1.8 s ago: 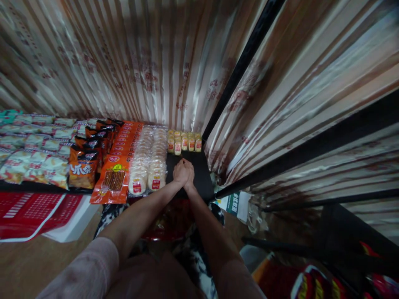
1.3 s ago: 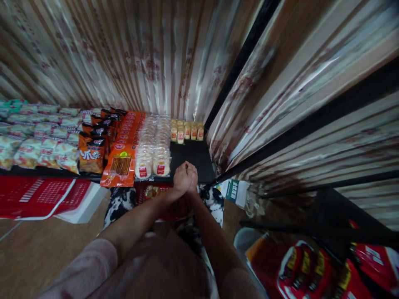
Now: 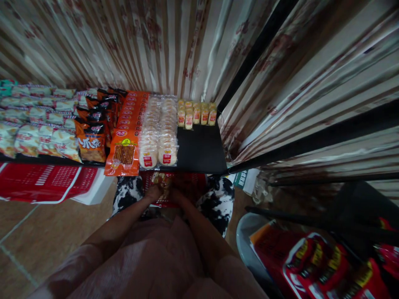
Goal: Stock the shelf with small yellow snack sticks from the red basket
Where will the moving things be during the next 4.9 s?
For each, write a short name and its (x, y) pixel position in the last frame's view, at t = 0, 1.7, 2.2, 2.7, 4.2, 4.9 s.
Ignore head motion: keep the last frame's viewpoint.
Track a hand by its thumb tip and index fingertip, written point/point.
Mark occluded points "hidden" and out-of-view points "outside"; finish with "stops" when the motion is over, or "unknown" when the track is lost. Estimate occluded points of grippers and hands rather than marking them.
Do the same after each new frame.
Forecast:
small yellow snack stick with red label: hidden (167, 188) (170, 188) (177, 189) (196, 175) (196, 164)
right hand: (168, 195)/(164, 194) (175, 189)/(170, 179) (180, 195)/(171, 183) (183, 195)/(178, 185) (202, 173)/(199, 174) (200, 157)/(199, 155)

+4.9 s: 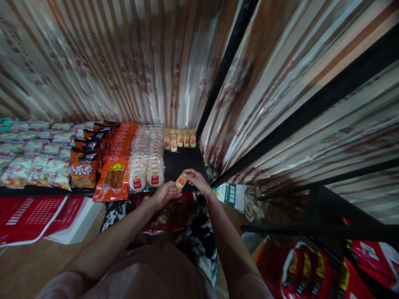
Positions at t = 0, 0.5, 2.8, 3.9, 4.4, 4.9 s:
small yellow snack stick with red label: (181, 182) (183, 176) (184, 147) (181, 145) stops
left hand: (175, 184)/(180, 188) (183, 182)/(182, 181) (184, 153)/(184, 152) stops
right hand: (183, 175)/(183, 173) (182, 169)/(182, 167) (186, 150)/(186, 146) (184, 149)/(184, 145) stops

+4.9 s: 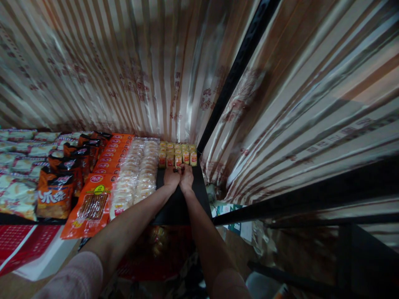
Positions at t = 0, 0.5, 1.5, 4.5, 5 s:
left hand: (179, 172)/(180, 170) (179, 172)/(181, 171) (178, 187)/(180, 186) (138, 243)/(140, 238) (140, 241)/(142, 239)
right hand: (180, 169)/(180, 167) (180, 169)/(179, 167) (180, 187)/(175, 181) unknown

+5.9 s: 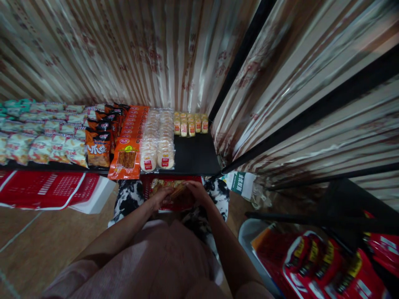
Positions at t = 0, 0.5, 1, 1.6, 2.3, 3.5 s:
small yellow snack stick with red label: (178, 192) (183, 190) (186, 187) (192, 182) (193, 161) (202, 146)
left hand: (175, 191)/(175, 191) (181, 192)/(180, 191) (184, 189)/(181, 187) (191, 188)/(188, 181) (192, 169)/(190, 163) (202, 152)/(202, 149)
right hand: (186, 183)/(182, 184) (191, 181)/(186, 182) (195, 177)/(189, 179) (195, 172)/(192, 170) (195, 167)/(195, 164) (204, 156)/(203, 148)

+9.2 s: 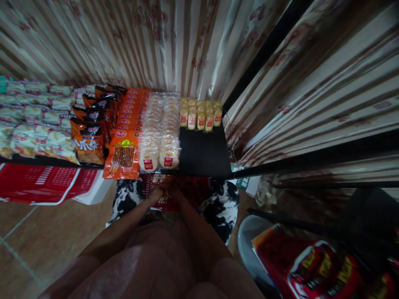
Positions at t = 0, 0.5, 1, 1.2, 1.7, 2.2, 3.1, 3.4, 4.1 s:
small yellow snack stick with red label: hidden (168, 189) (172, 188) (174, 187) (179, 188) (183, 191) (187, 192) (189, 196) (198, 196)
left hand: (165, 190)/(168, 189) (167, 193)/(171, 188) (163, 195)/(168, 187) (164, 195)/(169, 186) (169, 196)/(173, 186) (173, 196)/(176, 188) (179, 189)/(182, 190) (181, 188)/(183, 191) (191, 201)/(190, 194)

